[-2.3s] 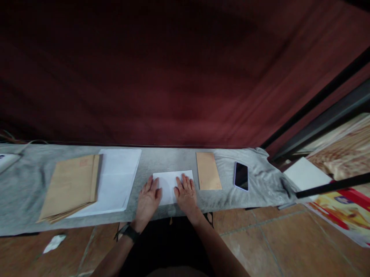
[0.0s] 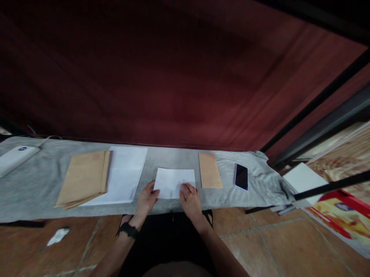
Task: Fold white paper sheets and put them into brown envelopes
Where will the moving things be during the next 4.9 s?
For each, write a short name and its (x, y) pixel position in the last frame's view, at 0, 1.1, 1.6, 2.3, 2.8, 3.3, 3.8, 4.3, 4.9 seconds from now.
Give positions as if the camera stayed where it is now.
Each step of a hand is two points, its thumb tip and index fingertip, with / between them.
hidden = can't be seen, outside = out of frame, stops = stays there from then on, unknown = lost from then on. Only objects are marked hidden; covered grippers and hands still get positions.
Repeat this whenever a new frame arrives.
left hand: (160, 191)/(158, 184) (159, 188)/(157, 189) (164, 184)/(162, 177) (163, 183)/(163, 184) (163, 184)/(163, 184) (163, 184)/(163, 184) (174, 187)/(174, 178) (168, 208)/(166, 190) (156, 203)/(166, 193)
right hand: (182, 193)/(181, 186) (179, 196)/(173, 187) (185, 185)/(180, 185) (190, 183)/(189, 175) (175, 184)/(175, 175) (177, 184)/(177, 175) (177, 193)/(177, 182) (183, 196)/(183, 184) (187, 204)/(182, 195)

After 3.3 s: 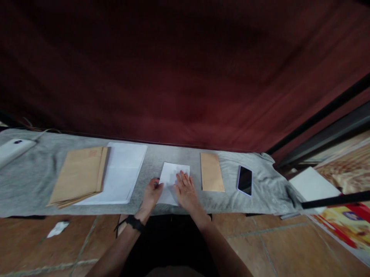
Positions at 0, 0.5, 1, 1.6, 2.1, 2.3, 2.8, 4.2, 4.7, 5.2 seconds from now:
folded white paper sheet: (173, 183) (175, 185) (174, 186) (174, 185) (175, 178) (175, 175) stops
left hand: (162, 185)/(161, 184) (173, 189)/(173, 179) (166, 210)/(164, 191) (154, 204)/(164, 195) (161, 180)/(161, 185) (162, 176)/(162, 180) (163, 173)/(161, 174) (172, 175)/(173, 170) (170, 179)/(167, 168) (165, 177)/(163, 169)
right hand: (176, 186)/(177, 175) (177, 195)/(177, 183) (182, 199)/(182, 186) (187, 207)/(181, 198) (189, 181)/(187, 186) (189, 177)/(187, 181) (189, 175)/(191, 176) (177, 181)/(179, 171) (178, 181)/(181, 170) (182, 182)/(186, 172)

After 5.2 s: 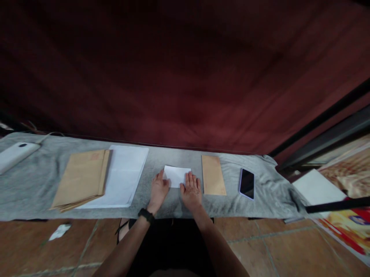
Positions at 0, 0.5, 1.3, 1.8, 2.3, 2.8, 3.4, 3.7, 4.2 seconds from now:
folded white paper sheet: (176, 177) (175, 183) (169, 207) (169, 194) (171, 190) (167, 190) (170, 187) (170, 187) (172, 190)
left hand: (166, 180)/(164, 171) (168, 182)/(168, 184) (164, 186)/(163, 187) (163, 186)/(160, 190) (161, 187)/(160, 193) (160, 188)/(161, 192) (157, 185)/(158, 185) (162, 186)/(162, 182) (163, 188)/(163, 180)
right hand: (183, 185)/(187, 174) (180, 189)/(184, 177) (179, 189)/(180, 194) (185, 188)/(185, 186) (187, 182)/(186, 185) (176, 194)/(175, 183) (188, 192)/(182, 187) (188, 186)/(185, 185) (189, 186)/(188, 183)

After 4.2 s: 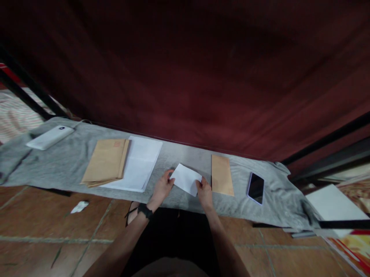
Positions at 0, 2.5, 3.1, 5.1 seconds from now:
folded white paper sheet: (186, 179) (195, 179) stops
brown envelope: (107, 160) (163, 174) (171, 188) (162, 191)
left hand: (174, 180)/(175, 172) (169, 192)/(163, 193) (171, 206)/(173, 183) (160, 202)/(166, 180)
right hand: (198, 181)/(197, 179) (183, 186)/(179, 184) (187, 192)/(182, 191) unknown

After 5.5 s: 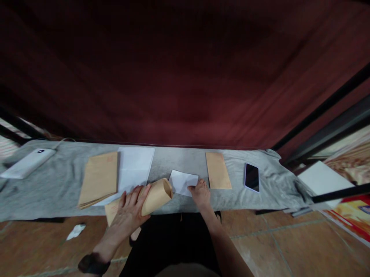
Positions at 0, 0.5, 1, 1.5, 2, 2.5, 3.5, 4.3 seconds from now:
folded white paper sheet: (184, 183) (189, 179) (188, 194) (192, 195) (194, 188) (198, 189) (203, 189) (201, 191)
brown envelope: (140, 201) (140, 201) (140, 202) (152, 199) (159, 198) (162, 196) (163, 195) (164, 187)
left hand: (145, 210)/(148, 187) (144, 210)/(146, 187) (144, 210)/(149, 188) (154, 209)/(159, 187) (161, 208)/(166, 186) (163, 208)/(168, 186) (165, 206)/(170, 184) (170, 204)/(167, 203)
right hand: (191, 188)/(198, 182) (199, 182)/(198, 180) (194, 187)/(192, 190) (187, 188)/(186, 194) (182, 192)/(179, 198) (185, 192)/(182, 191) (187, 191)/(187, 184) (187, 187)/(186, 190)

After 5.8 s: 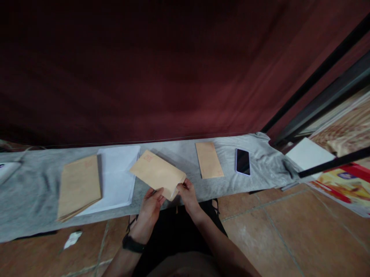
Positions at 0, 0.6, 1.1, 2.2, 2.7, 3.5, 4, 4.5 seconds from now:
brown envelope: (158, 174) (159, 169) (166, 168) stops
left hand: (164, 190)/(160, 185) (163, 185)/(160, 180) (160, 181)/(156, 170) (172, 183)/(174, 172) (170, 193)/(175, 183) (163, 191)/(170, 185) (159, 200)/(166, 189) (172, 189)/(175, 176)
right hand: (177, 185)/(175, 181) (180, 182)/(179, 178) (177, 185)/(170, 178) (179, 184)/(173, 182) (178, 185)/(173, 184) (176, 190)/(169, 185) (174, 198)/(171, 187) (175, 197)/(171, 186)

